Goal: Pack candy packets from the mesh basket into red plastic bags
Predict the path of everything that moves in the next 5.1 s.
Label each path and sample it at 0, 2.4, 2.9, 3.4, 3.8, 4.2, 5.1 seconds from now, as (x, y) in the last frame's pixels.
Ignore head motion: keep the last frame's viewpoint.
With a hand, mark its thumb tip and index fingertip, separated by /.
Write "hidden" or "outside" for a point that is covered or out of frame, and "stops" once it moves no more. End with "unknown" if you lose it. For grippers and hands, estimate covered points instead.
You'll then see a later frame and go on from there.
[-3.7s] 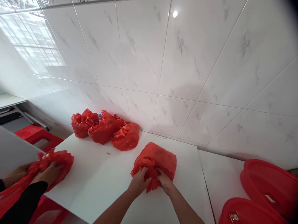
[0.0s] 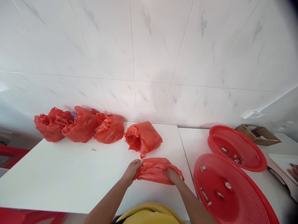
small red plastic bag: (157, 170) (156, 165) (155, 165) (158, 165) (158, 166) (155, 167) (152, 166)
handful of candy packets: (215, 188) hidden hidden (185, 161) (158, 167) (158, 164) (148, 166)
left hand: (144, 160)/(143, 166) (140, 162)/(139, 163) (140, 162)/(139, 164) (142, 162)/(142, 164) (144, 162)/(146, 162) (142, 163)/(141, 160) (121, 163)/(125, 161)

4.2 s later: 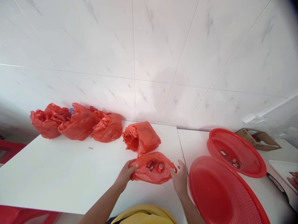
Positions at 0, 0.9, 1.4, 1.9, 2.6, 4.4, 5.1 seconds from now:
small red plastic bag: (152, 169) (148, 169) (149, 183) (146, 184) (146, 175) (132, 186) (77, 158)
handful of candy packets: (155, 167) (146, 169) hidden hidden hidden hidden hidden
left hand: (139, 165)/(138, 161) (117, 164)/(121, 162) (144, 173)/(144, 170) (144, 175)/(152, 166) (143, 163)/(144, 167) (124, 181)/(130, 178) (132, 160)/(131, 148)
right hand: (172, 167)/(177, 161) (175, 162)/(175, 165) (162, 163)/(155, 163) (150, 161)/(150, 172) (150, 155)/(144, 157) (154, 178)/(154, 180) (159, 185)/(161, 189)

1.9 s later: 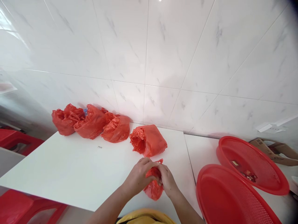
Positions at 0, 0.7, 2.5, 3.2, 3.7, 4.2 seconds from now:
red plastic bag stuffed with spare bags: (149, 140) (149, 140) (149, 140) (149, 140) (151, 145) (153, 148)
small red plastic bag: (154, 184) (154, 176) (138, 187) (90, 154) stops
left hand: (152, 176)/(159, 168) (150, 164)/(151, 168) (130, 181)/(136, 179) (139, 161)/(138, 149) (158, 169)/(159, 166) (142, 153)/(144, 144)
right hand: (157, 162)/(157, 174) (157, 157)/(151, 158) (160, 182)/(159, 184) (165, 190)/(166, 194) (157, 172)/(163, 166) (162, 160)/(160, 162)

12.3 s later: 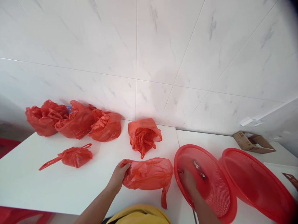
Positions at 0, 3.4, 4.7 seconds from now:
handful of candy packets: (199, 169) (136, 173) (135, 171)

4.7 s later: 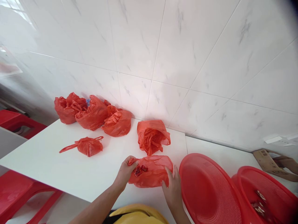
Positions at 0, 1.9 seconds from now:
small red plastic bag: (151, 171) (153, 190)
left hand: (139, 161)/(136, 164) (147, 189)/(150, 189)

